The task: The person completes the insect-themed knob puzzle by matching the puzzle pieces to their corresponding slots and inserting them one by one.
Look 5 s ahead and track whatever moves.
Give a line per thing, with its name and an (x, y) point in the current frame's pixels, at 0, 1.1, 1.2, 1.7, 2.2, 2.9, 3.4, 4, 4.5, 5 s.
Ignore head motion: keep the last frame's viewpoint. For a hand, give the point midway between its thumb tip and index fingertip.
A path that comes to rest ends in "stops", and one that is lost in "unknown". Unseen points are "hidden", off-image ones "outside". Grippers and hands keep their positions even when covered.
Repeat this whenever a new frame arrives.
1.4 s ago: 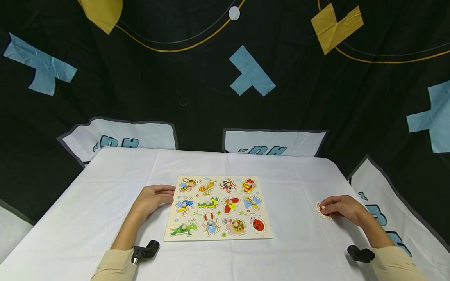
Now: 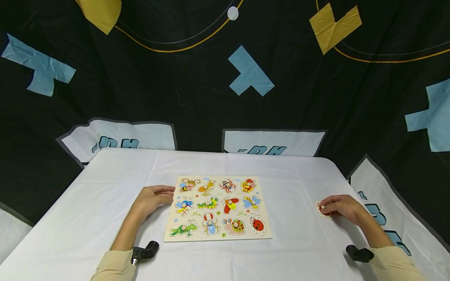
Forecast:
ladybug puzzle piece: (323, 209) (315, 208) (314, 207) (305, 206) (296, 208) (284, 210) (278, 213) (270, 216) (265, 220) (260, 223)
right hand: (315, 207) (306, 205) (305, 205) (296, 203) (287, 205) (276, 209) (269, 211) (261, 214) (256, 216) (252, 220)

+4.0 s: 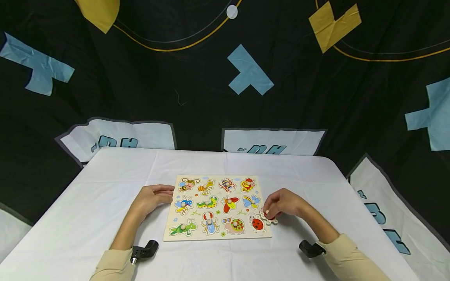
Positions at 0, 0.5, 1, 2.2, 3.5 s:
ladybug puzzle piece: (269, 215) (264, 219) (259, 222) stops
right hand: (260, 214) (256, 216) (252, 219) (249, 221) (249, 222)

